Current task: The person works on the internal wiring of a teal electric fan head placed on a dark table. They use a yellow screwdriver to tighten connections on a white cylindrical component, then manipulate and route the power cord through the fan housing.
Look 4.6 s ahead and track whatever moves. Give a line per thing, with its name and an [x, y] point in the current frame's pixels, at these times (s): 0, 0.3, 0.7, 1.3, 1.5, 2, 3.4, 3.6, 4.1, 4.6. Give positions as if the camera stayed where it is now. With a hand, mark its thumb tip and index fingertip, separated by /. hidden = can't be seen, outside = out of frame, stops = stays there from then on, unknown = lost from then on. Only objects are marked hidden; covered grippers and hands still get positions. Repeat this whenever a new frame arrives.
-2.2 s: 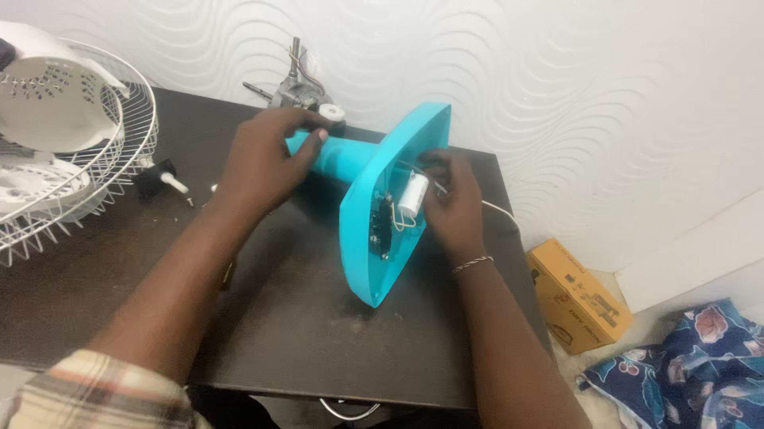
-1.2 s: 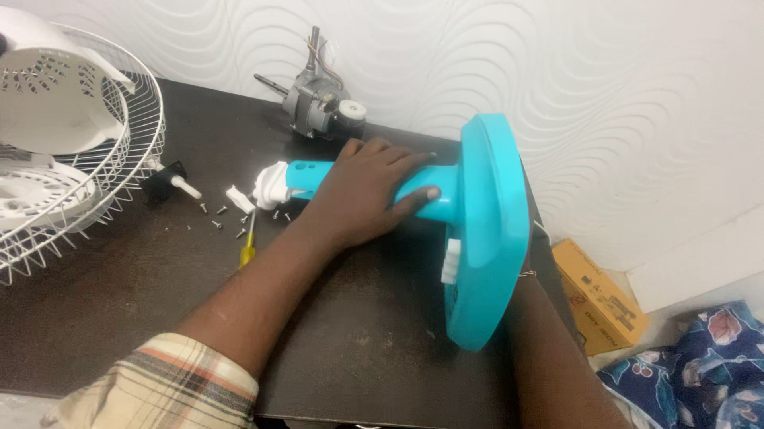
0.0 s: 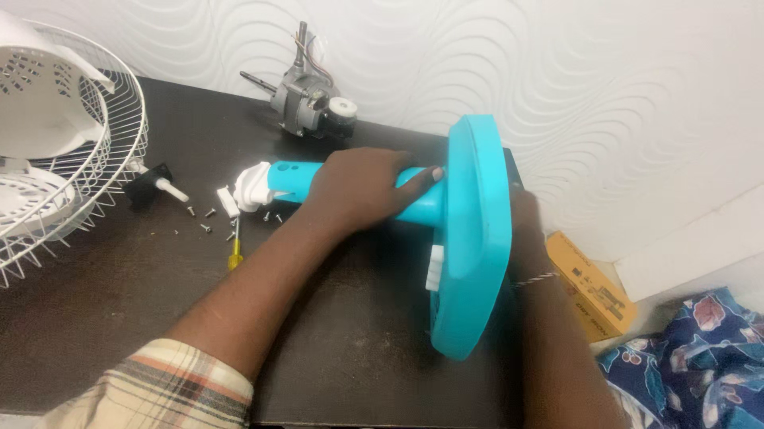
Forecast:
teal fan stand with base: [454, 220] [450, 216] [455, 218] [444, 220] [448, 222] [454, 218] [515, 204] [526, 207] [542, 204] [537, 206]
left hand: [439, 173]/[407, 173] [438, 171]/[408, 167] [437, 173]/[414, 168] [430, 174]/[428, 158] [435, 180]/[437, 165] [434, 177]/[437, 165] [351, 139]/[333, 47] [380, 152]/[343, 17] [403, 152]/[365, 56] [391, 154]/[351, 99]
right hand: [467, 198]/[475, 193] [488, 217]/[491, 199] [479, 205]/[480, 188] [475, 185]/[481, 176] [451, 193]/[458, 166] [456, 183]/[473, 173] [556, 195]/[544, 199] [564, 198]/[552, 206] [577, 193]/[571, 208] [593, 193]/[589, 219]

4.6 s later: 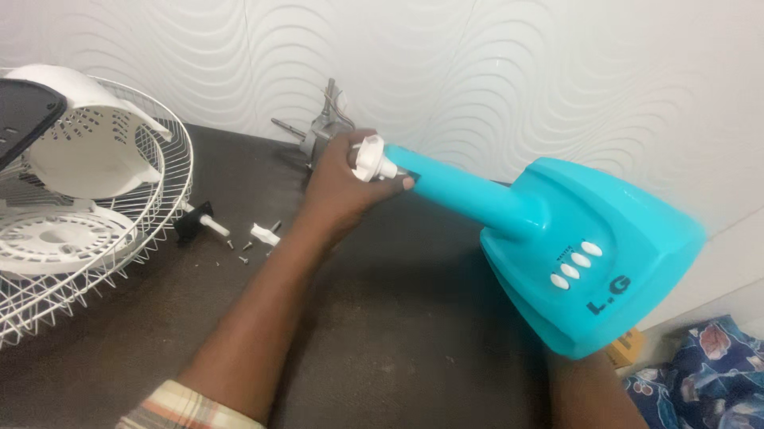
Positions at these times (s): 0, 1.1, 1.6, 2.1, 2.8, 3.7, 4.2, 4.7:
teal fan stand with base: [549, 232] [550, 228] [557, 229] [558, 256] [555, 265] [510, 217] [520, 217] [513, 210]
left hand: [409, 187]/[370, 136] [403, 168]/[366, 152] [454, 226]/[449, 151] [525, 307]/[540, 236] [554, 352]/[596, 315] [377, 153]/[348, 138] [397, 159]/[354, 138] [460, 198]/[392, 149]
right hand: [602, 219]/[599, 244] [607, 217]/[616, 230] [557, 200]/[542, 175] [522, 227]/[527, 201] [544, 267]/[544, 234] [487, 226]/[500, 192] [496, 227]/[508, 191] [504, 192]/[521, 153]

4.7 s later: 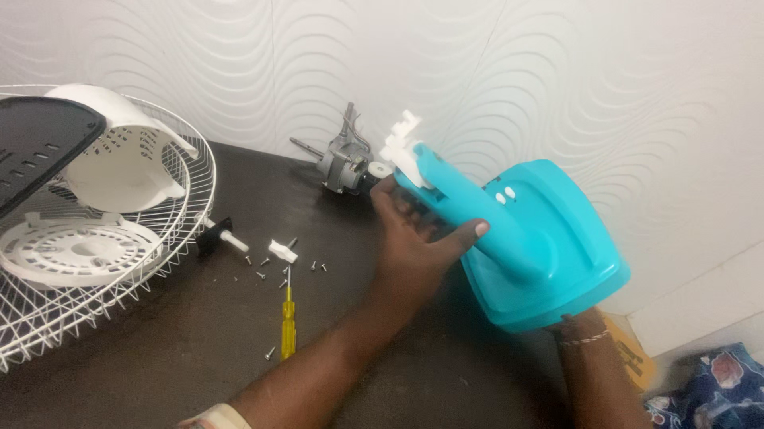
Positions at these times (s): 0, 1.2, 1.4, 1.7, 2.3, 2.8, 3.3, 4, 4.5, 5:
teal fan stand with base: [525, 238] [521, 240] [519, 242] [516, 243] [521, 243] [513, 245] [511, 243] [510, 244] [503, 241] [501, 238]
left hand: [477, 226]/[411, 175] [529, 272]/[493, 220] [528, 275]/[491, 216] [525, 269]/[479, 207] [531, 281]/[485, 218] [528, 271]/[460, 191] [521, 271]/[436, 204] [517, 275]/[437, 209] [493, 260]/[420, 211] [488, 264]/[421, 211]

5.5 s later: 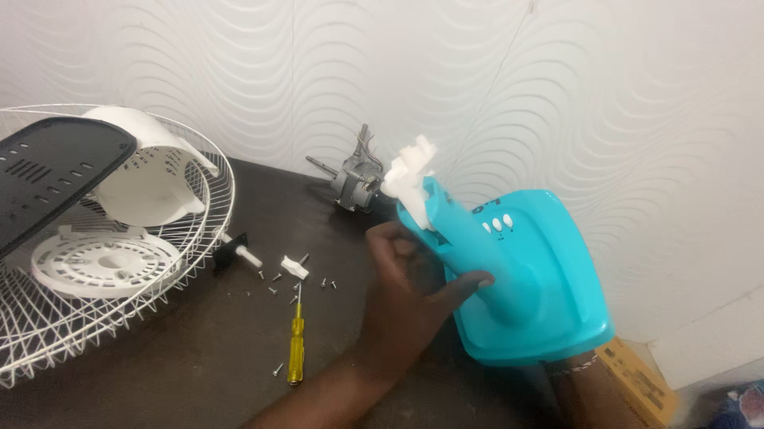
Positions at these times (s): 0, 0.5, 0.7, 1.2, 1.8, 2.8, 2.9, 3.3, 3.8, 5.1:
teal fan stand with base: [507, 268] [501, 269] [505, 268] [497, 265] [491, 243] [481, 256] [471, 255] [464, 256] [422, 257] [420, 303]
left hand: [484, 277]/[418, 229] [468, 274]/[393, 224] [453, 270]/[383, 231] [416, 250]/[344, 218] [418, 252]/[344, 230] [415, 326]/[386, 291] [434, 322]/[399, 287] [499, 338]/[414, 248] [379, 266]/[349, 231] [405, 305]/[403, 284]
right hand: [502, 283]/[518, 230] [502, 270]/[522, 220] [516, 275]/[530, 229] [514, 263]/[504, 216] [525, 266]/[527, 230] [484, 276]/[501, 245] [461, 282]/[474, 258] [435, 280]/[446, 263] [374, 313]/[379, 263] [415, 337]/[411, 332]

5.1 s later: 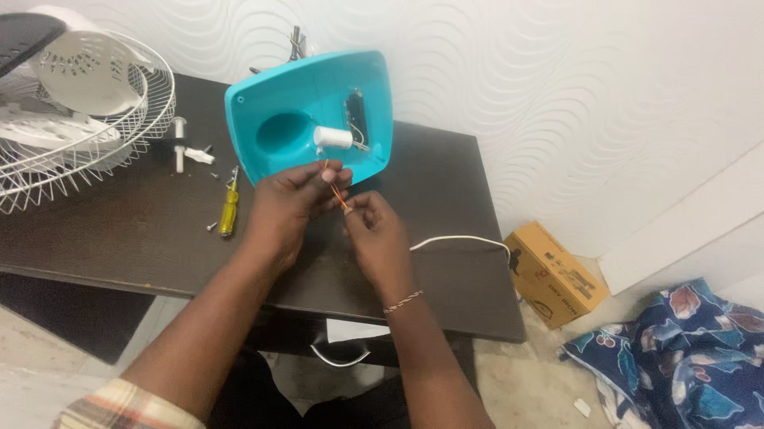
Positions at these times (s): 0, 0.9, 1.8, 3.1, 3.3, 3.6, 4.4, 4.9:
white power cord: [430, 241] [424, 239] [414, 273] [411, 281] [406, 279] [399, 285] [381, 287] [382, 289]
left hand: [332, 171]/[337, 166] [285, 185]/[282, 197] [286, 189]/[288, 170] [329, 199]/[327, 185] [329, 195]/[331, 191] [342, 202]/[338, 192] [326, 187]/[323, 186] [302, 179]/[319, 183]
right hand: [349, 212]/[349, 212] [341, 199]/[353, 197] [335, 215]/[342, 212] [341, 219]/[347, 206] [345, 214]/[352, 198] [344, 203]/[345, 190] [345, 208]/[348, 203] [381, 190]/[375, 190]

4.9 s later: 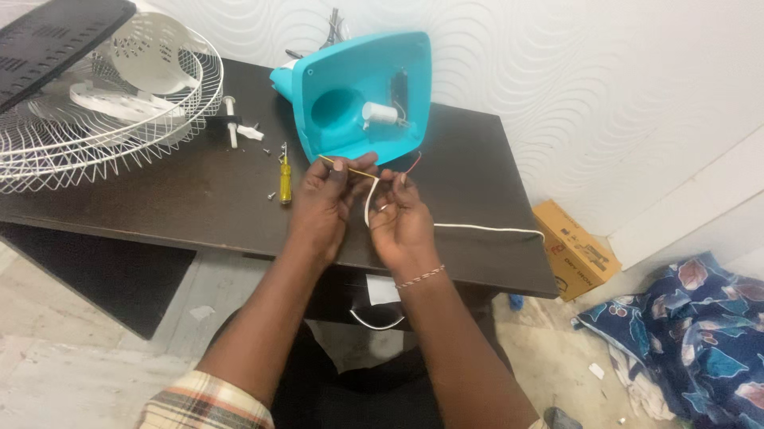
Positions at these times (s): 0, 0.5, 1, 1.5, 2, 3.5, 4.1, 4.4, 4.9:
white power cord: [449, 225] [445, 219] [464, 215] [458, 219] [457, 217] [476, 243] [419, 193] [395, 177] [394, 194]
left hand: [337, 159]/[351, 163] [327, 174]/[343, 186] [323, 161]/[342, 174] [359, 157]/[368, 173] [363, 158]/[370, 173] [342, 111]/[356, 130] [256, 73]/[268, 83] [235, 60]/[243, 63] [271, 65]/[264, 58]
right hand: [403, 172]/[397, 172] [405, 176]/[400, 179] [427, 174]/[417, 175] [419, 201]/[421, 200] [432, 215]/[431, 216] [671, 324]/[655, 324] [478, 136]/[474, 137] [419, 160]/[426, 132] [388, 164]/[394, 159]

